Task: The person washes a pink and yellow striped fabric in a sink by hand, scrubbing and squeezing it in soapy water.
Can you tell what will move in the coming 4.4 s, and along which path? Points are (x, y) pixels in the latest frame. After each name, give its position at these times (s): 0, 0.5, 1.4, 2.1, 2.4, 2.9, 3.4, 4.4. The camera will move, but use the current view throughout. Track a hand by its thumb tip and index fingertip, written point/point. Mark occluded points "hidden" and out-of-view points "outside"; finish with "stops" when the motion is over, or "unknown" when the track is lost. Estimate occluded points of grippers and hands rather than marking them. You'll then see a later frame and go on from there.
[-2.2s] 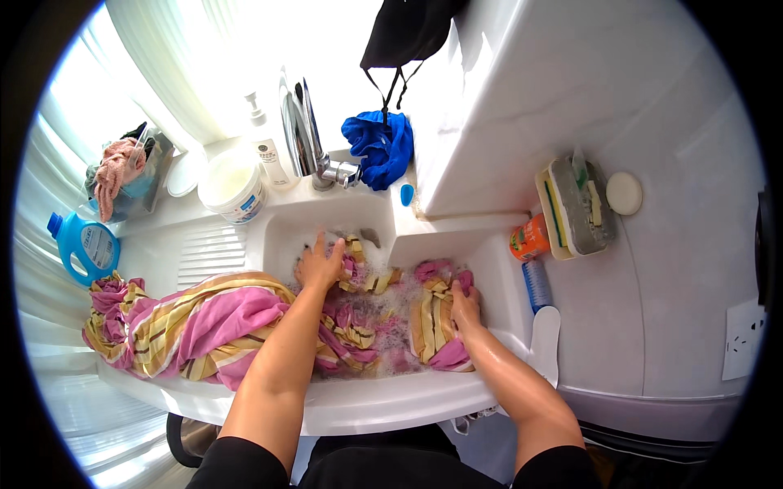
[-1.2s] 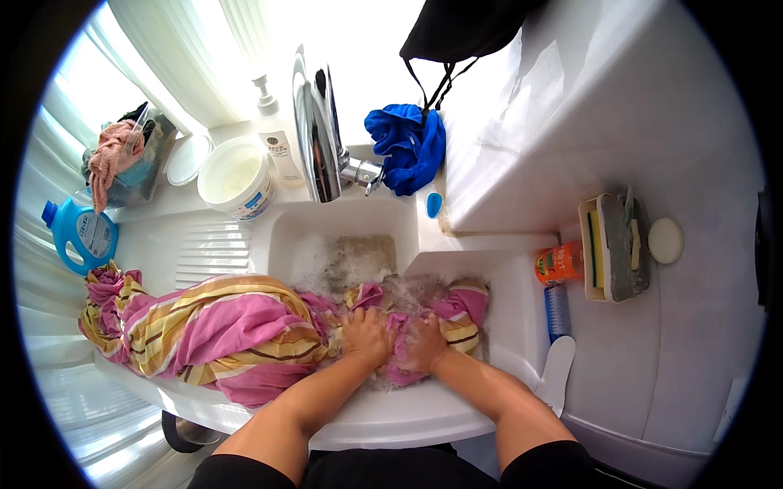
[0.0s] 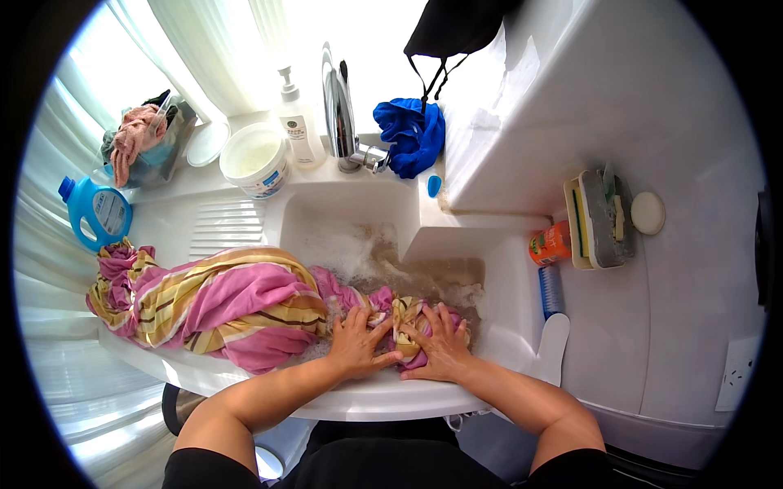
pink and yellow striped fabric: (272, 308) (267, 317) (264, 306) (263, 315) (250, 304) (237, 303) (224, 312) (148, 298)
left hand: (398, 351)/(389, 315) (401, 287)/(385, 287) (394, 347)/(392, 324) (418, 276)/(402, 281) (370, 310)/(359, 268) (332, 308)/(336, 284) (308, 305)/(305, 280) (138, 323)/(127, 314)
right hand: (405, 376)/(404, 322) (404, 297)/(407, 281) (406, 364)/(405, 331) (415, 294)/(422, 276) (392, 313)/(408, 269) (374, 345)/(365, 295) (410, 309)/(423, 277) (169, 246)/(169, 222)

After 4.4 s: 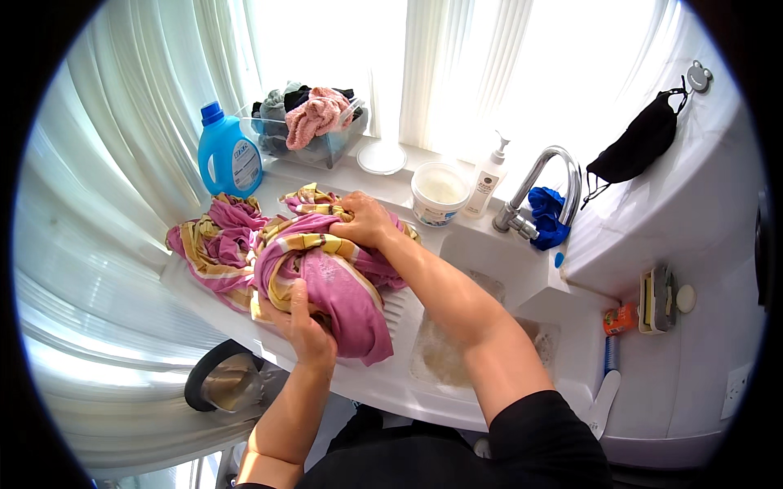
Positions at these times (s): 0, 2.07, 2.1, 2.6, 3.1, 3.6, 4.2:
pink and yellow striped fabric: (300, 263) (360, 282) (364, 285) (425, 286) (411, 299) (405, 308) (382, 302)
left hand: (301, 280)/(272, 267) (322, 323)/(304, 309) (331, 329)/(312, 315) (526, 353)/(515, 337) (469, 325)/(477, 297) (460, 338)/(455, 318) (458, 324)/(454, 302)
right hand: (336, 226)/(337, 205) (399, 306)/(402, 275) (406, 301)/(402, 273) (453, 312)/(449, 283) (482, 386)/(483, 364) (506, 352)/(507, 331) (461, 336)/(467, 320)

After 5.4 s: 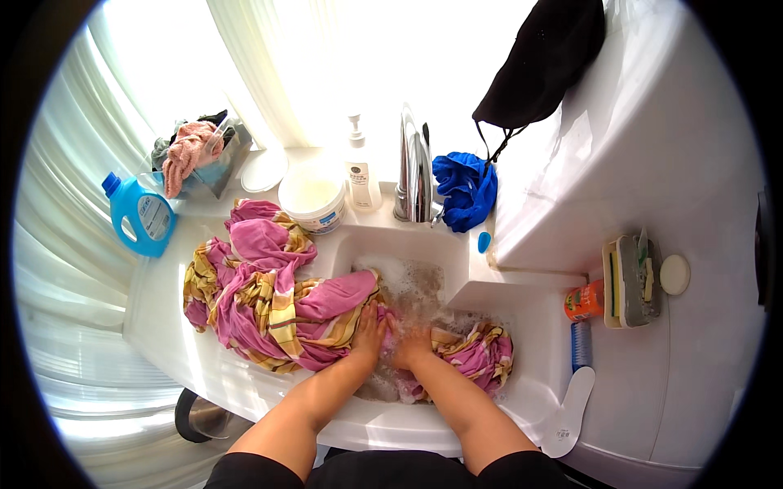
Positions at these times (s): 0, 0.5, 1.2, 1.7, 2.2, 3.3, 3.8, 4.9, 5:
pink and yellow striped fabric: (316, 312) (319, 299) (352, 299) (331, 304) (313, 310) (345, 303) (320, 304) (356, 315) (353, 313)
left hand: (377, 337)/(384, 312) (360, 342)/(362, 327) (310, 216)/(314, 214) (396, 334)/(409, 305) (380, 315)/(387, 285) (310, 241)/(320, 247) (380, 323)/(392, 285) (356, 318)/(358, 289) (352, 315)/(348, 288)
right hand: (389, 354)/(392, 314) (416, 360)/(411, 349) (529, 354)/(519, 342) (394, 369)/(402, 335) (388, 336)/(392, 301) (507, 324)/(497, 306) (387, 340)/(404, 291) (441, 338)/(451, 320) (448, 323)/(457, 307)

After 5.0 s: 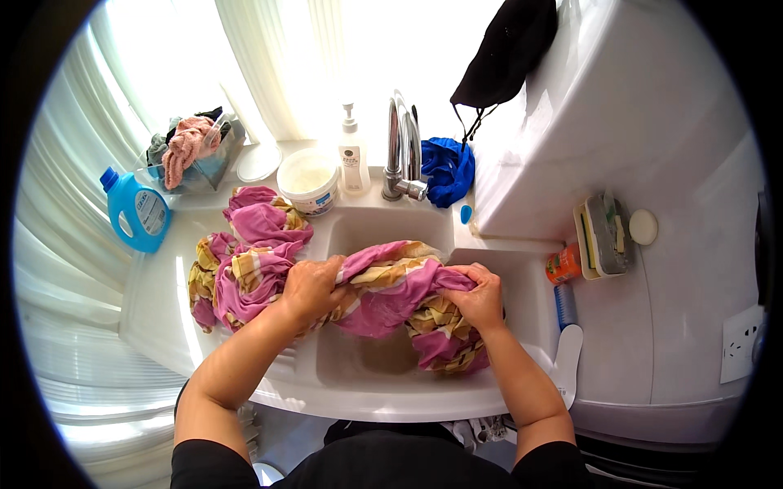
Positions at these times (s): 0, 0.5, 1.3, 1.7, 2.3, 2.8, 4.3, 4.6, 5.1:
pink and yellow striped fabric: (351, 284) (327, 292) (316, 300) (309, 288) (309, 290) (304, 316) (312, 311) (314, 296) (319, 308)
left hand: (350, 286)/(345, 260) (354, 372)/(354, 341) (387, 293)/(383, 286) (393, 287)/(367, 263) (396, 311)/(385, 313) (399, 306)/(385, 301) (401, 343)/(385, 320) (396, 319)/(380, 313) (401, 379)/(383, 355)
right hand: (439, 288)/(446, 272) (432, 338)/(432, 331) (377, 308)/(382, 296) (399, 306)/(409, 294) (427, 351)/(428, 319) (397, 339)/(395, 314) (403, 345)/(396, 323) (400, 305)/(401, 302) (428, 364)/(415, 322)

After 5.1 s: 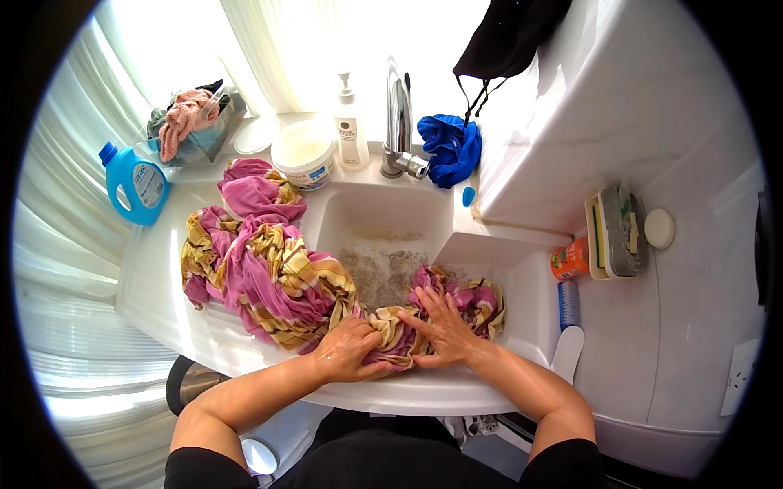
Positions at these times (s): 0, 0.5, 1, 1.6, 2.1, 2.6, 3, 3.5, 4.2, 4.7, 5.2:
pink and yellow striped fabric: (308, 287) (309, 286) (307, 276) (302, 280) (304, 277) (285, 269) (271, 276) (291, 269) (297, 283) (303, 277) (304, 273)
left hand: (388, 368)/(372, 341) (395, 310)/(379, 300) (393, 266)/(378, 276) (380, 326)/(372, 302) (372, 314)/(362, 303) (343, 300)/(328, 306) (250, 255)/(232, 256) (374, 319)/(378, 280) (392, 319)/(389, 295) (420, 279)/(406, 262) (381, 302)/(364, 294)
right hand: (419, 354)/(408, 309) (394, 321)/(398, 300) (406, 282)/(406, 284) (390, 352)/(388, 310) (391, 312)/(395, 296) (371, 316)/(377, 293) (296, 290)/(308, 247) (430, 310)/(431, 296) (401, 344)/(407, 301) (432, 299)/(443, 275) (477, 329)/(485, 314)

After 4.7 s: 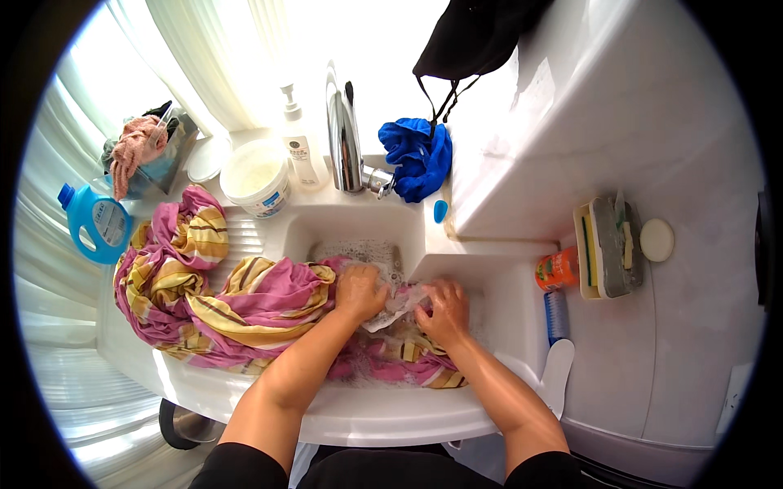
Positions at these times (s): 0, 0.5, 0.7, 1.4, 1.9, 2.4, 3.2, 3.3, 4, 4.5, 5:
left hand: (394, 299)/(378, 281) (355, 326)/(337, 319) (386, 330)/(375, 300) (408, 318)/(395, 303) (366, 306)/(372, 299) (386, 345)/(386, 305) (400, 309)/(398, 297) (398, 283)/(383, 271) (411, 358)/(410, 324) (414, 318)/(403, 311) (346, 268)/(344, 268)
right hand: (409, 318)/(418, 291) (459, 345)/(467, 326) (427, 362)/(447, 305) (425, 336)/(435, 314) (468, 341)/(474, 331) (439, 367)/(446, 318) (416, 323)/(419, 301) (445, 300)/(461, 292) (409, 371)/(419, 323) (420, 326)/(429, 333) (464, 320)/(479, 311)

